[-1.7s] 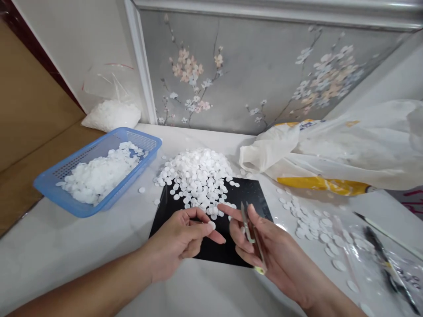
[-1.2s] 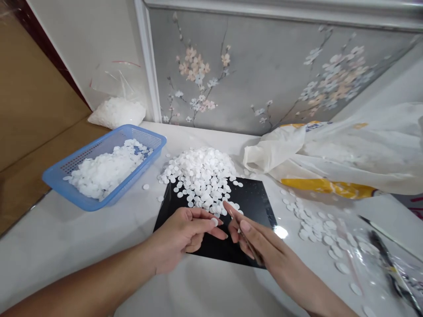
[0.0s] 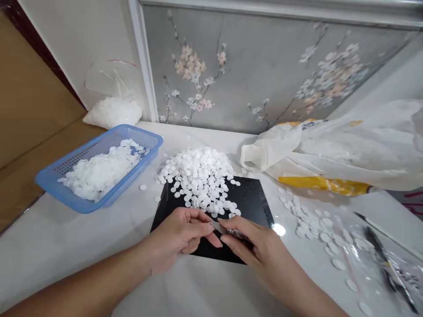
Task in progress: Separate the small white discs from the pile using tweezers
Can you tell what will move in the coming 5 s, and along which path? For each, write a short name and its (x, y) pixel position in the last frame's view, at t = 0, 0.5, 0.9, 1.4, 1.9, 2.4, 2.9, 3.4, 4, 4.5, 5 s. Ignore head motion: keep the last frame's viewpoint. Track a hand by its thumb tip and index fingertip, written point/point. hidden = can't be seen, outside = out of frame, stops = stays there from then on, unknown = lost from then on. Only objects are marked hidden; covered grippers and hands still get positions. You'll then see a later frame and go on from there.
metal thread snips: (231, 234) (232, 235) (233, 231) (245, 213) (223, 217) (241, 230) (238, 225) (233, 223) (241, 222) (222, 220) (220, 224)
small white disc: hidden hidden hidden (232, 216) (223, 225) (214, 233) (214, 233) (216, 228) (212, 222) (211, 218) (213, 222)
left hand: (216, 225)/(213, 228) (217, 225)/(213, 229) (217, 226)/(215, 230) (199, 193)/(198, 207) (196, 210)/(203, 215) (202, 220)/(201, 220) (203, 215)/(201, 211) (215, 219)/(216, 220) (219, 219)/(213, 226) (217, 216)/(214, 221) (219, 219)/(213, 221)
right hand: (223, 235)/(221, 238) (223, 236)/(220, 237) (225, 231)/(223, 235) (234, 209)/(230, 215) (220, 217)/(215, 216) (228, 229)/(225, 235) (223, 227)/(221, 227) (225, 230)/(225, 234) (232, 213)/(223, 215) (228, 226)/(213, 207) (227, 227)/(212, 211)

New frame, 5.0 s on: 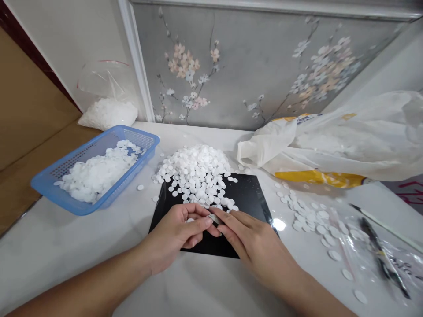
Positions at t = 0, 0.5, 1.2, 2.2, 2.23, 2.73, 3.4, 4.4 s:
metal thread snips: (217, 221) (217, 222) (218, 224) (245, 207) (243, 207) (224, 228) (226, 234) (229, 222)
small white disc: hidden hidden hidden (230, 212) (230, 212) (214, 231) hidden hidden
left hand: (216, 216)/(210, 218) (216, 217)/(211, 222) (214, 221)/(211, 225) (194, 190)/(197, 198) (194, 190)/(197, 196) (189, 211)/(186, 212) (205, 222)/(206, 226) unknown
right hand: (224, 224)/(209, 209) (224, 226)/(211, 213) (223, 228)/(211, 214) (236, 213)/(243, 215) (234, 213)/(242, 216) (216, 226)/(233, 238) (212, 237)/(226, 246) (226, 223)/(218, 215)

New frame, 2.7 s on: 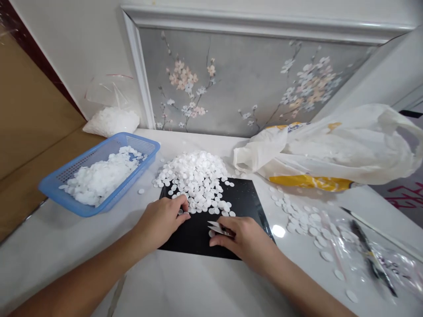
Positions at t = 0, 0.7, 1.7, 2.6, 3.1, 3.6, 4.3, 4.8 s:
metal thread snips: (222, 230) (223, 236) (226, 224) (220, 226) (230, 216) (246, 216) (234, 226) (251, 203)
small white disc: (212, 233) hidden hidden (209, 222) (210, 223) (201, 218) hidden hidden
left hand: (188, 214)/(185, 215) (203, 224)/(205, 228) unknown
right hand: (214, 228)/(230, 240) (210, 239)/(224, 248) (222, 224)/(215, 217) (220, 230)/(209, 221) (226, 217)/(219, 213) (231, 205)/(228, 224) (227, 211)/(217, 223) (242, 200)/(236, 176)

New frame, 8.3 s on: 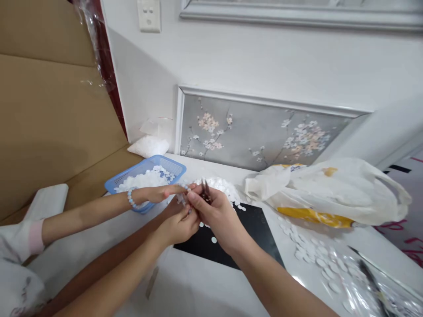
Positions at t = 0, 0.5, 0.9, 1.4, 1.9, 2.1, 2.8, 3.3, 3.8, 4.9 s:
metal thread snips: (206, 194) (229, 193) (214, 210) (197, 231) (179, 252) (220, 241) (239, 240) (247, 242) (251, 236) (259, 223)
blue bead bracelet with white charm: (184, 194) (201, 199) (175, 223) (164, 226) hidden hidden hidden hidden hidden hidden
right hand: (187, 193)/(190, 204) (212, 186)/(215, 197) (188, 205)/(193, 213) (164, 224)/(176, 225) (168, 238)/(167, 246) (207, 233)/(203, 245) (230, 241)/(225, 236) (236, 242)/(238, 246) (240, 231)/(239, 236) (244, 222)/(241, 225)

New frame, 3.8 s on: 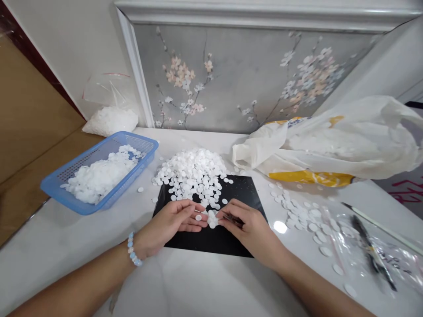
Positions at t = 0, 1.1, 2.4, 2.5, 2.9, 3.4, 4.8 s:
metal thread snips: (233, 220) (241, 205) (236, 213) (234, 209) (228, 225) (230, 219) (230, 216)
small white disc: hidden hidden (202, 220) (202, 221) (204, 222) (204, 224) (210, 223)
left hand: (200, 202)/(206, 211) (202, 212)/(203, 213) (206, 212)/(202, 223) (207, 214)/(202, 222) (207, 213)/(208, 220) (205, 209)/(207, 222) (214, 221)/(209, 223)
right hand: (220, 217)/(219, 222) (224, 206)/(221, 209) (223, 214)/(225, 217) (224, 213)/(224, 216) (218, 227)/(218, 230) (221, 223)/(226, 227) (213, 216)/(216, 229)

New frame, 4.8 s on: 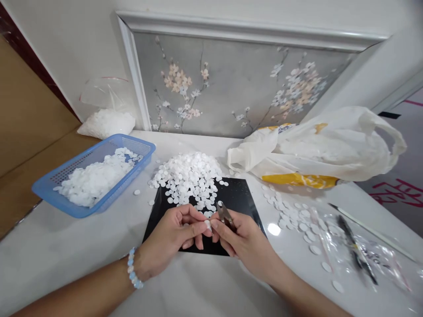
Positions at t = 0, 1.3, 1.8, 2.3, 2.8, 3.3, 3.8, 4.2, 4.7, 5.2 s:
metal thread snips: (226, 217) (210, 220) (211, 219) (211, 220) (237, 213) (227, 224) (226, 220) (230, 217) (229, 228) (227, 228)
left hand: (211, 223)/(206, 225) (206, 217)/(206, 221) (207, 218)/(208, 223) (207, 219)/(209, 222) (204, 215)/(203, 220) (200, 211)/(204, 220) (212, 223)/(204, 229) (207, 218)/(201, 226) (213, 227)/(212, 227) (209, 224)/(204, 224)
right hand: (210, 217)/(213, 231) (216, 227)/(206, 209) (215, 227)/(206, 210) (215, 227)/(206, 211) (227, 213)/(223, 208) (219, 223)/(222, 233) (209, 228)/(211, 231) (213, 227)/(218, 225) (218, 229)/(218, 232) (212, 227)/(209, 229)

